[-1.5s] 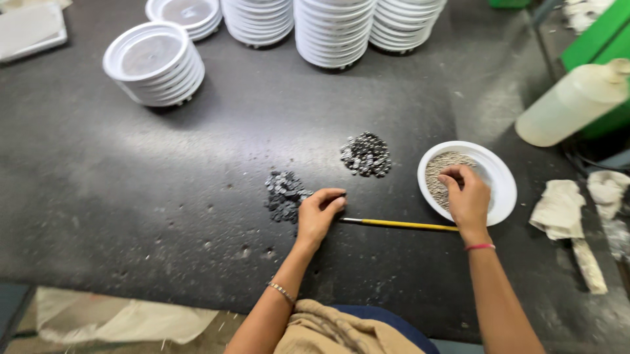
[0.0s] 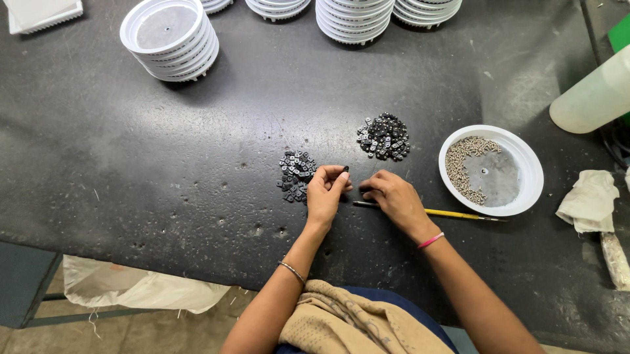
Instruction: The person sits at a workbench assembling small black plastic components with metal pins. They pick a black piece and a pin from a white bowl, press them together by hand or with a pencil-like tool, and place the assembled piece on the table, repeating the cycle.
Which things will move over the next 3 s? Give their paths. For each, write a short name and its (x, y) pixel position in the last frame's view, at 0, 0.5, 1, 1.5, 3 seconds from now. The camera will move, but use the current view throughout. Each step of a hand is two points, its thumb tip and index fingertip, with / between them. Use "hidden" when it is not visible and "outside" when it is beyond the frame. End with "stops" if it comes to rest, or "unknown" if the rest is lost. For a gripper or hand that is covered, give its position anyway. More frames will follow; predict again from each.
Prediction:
small black plastic piece: (345, 169) (356, 176) (359, 187) stops
left hand: (347, 170)/(345, 167) (356, 180)/(353, 176) (357, 191)/(355, 187) (357, 196)/(358, 191) (360, 192)/(361, 188)

